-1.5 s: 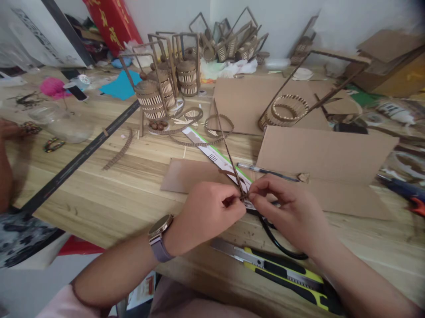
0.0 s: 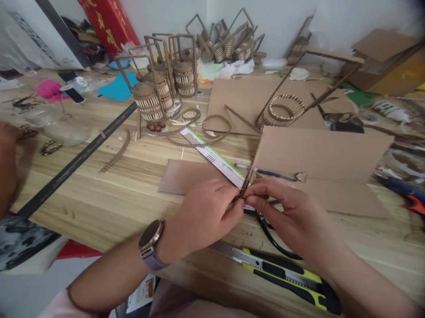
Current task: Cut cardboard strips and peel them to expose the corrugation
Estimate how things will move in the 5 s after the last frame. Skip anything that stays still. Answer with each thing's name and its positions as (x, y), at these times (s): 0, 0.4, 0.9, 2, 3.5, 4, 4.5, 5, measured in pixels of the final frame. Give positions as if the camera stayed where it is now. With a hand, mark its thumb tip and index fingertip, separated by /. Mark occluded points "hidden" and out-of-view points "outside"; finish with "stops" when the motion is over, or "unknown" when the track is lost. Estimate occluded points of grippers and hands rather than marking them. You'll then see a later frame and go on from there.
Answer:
long narrow cardboard strip: (256, 150) (266, 151) (265, 149) (297, 162) (271, 163) (271, 163) stops
left hand: (238, 199)/(233, 211) (233, 198)/(226, 214) (235, 190)/(232, 208) (272, 211)/(266, 225) (257, 205)/(263, 219) (261, 201)/(261, 217) (260, 204)/(261, 218) (259, 200)/(259, 215)
right hand: (246, 194)/(243, 202) (250, 191)/(247, 200) (263, 191)/(255, 190) (283, 212)/(288, 217) (282, 210)/(282, 212) (274, 208)/(274, 210) (280, 208)/(277, 206) (274, 208)/(271, 212)

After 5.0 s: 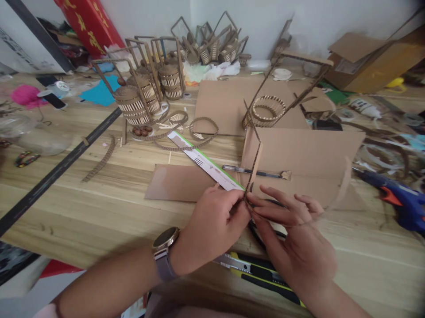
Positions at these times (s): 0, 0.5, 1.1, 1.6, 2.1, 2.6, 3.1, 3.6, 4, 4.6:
long narrow cardboard strip: (255, 166) (263, 166) (255, 170) (258, 173) (260, 172) (257, 175) (252, 176) (256, 178) stops
left hand: (243, 202)/(243, 218) (246, 203)/(248, 217) (246, 205)/(248, 218) (245, 205)/(245, 221) (246, 202)/(245, 219) (248, 204)/(247, 219) (246, 206)/(246, 220) (246, 205)/(247, 222) (249, 203)/(251, 216) (252, 204)/(251, 216)
right hand: (256, 210)/(253, 214) (259, 209)/(258, 210) (263, 211)/(261, 211) (262, 209)/(260, 211) (258, 208)/(257, 211) (264, 210)/(263, 215) (265, 210)/(263, 212) (267, 211)/(263, 214) (261, 210)/(260, 213) (263, 210)/(261, 212)

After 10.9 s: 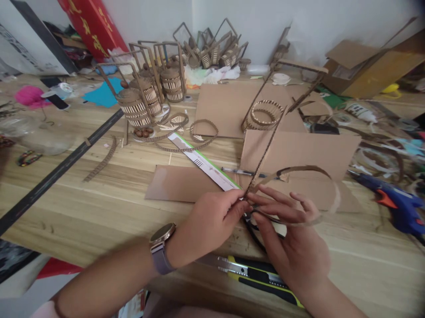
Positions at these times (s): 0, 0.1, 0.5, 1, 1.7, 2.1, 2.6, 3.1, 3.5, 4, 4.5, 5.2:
right hand: (255, 209)/(256, 212) (255, 209)/(255, 211) (269, 206)/(260, 202) (255, 208)/(257, 212) (254, 210)/(259, 214) (259, 210)/(263, 219) (260, 210)/(261, 212) (257, 207)/(256, 212) (266, 208)/(265, 211) (258, 207)/(259, 211) (252, 210)/(255, 210) (255, 209)/(256, 209)

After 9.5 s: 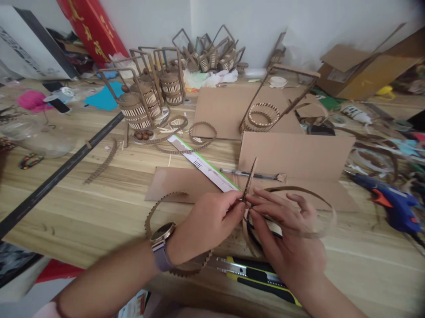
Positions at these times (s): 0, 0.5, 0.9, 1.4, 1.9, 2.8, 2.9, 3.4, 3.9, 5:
right hand: (253, 209)/(252, 213) (252, 208)/(252, 209) (258, 208)/(256, 214) (261, 208)/(257, 205) (256, 208)/(255, 210) (260, 209)/(260, 212) (257, 208)/(258, 211) (257, 208)/(258, 212) (257, 209)/(257, 214) (259, 211)/(254, 222)

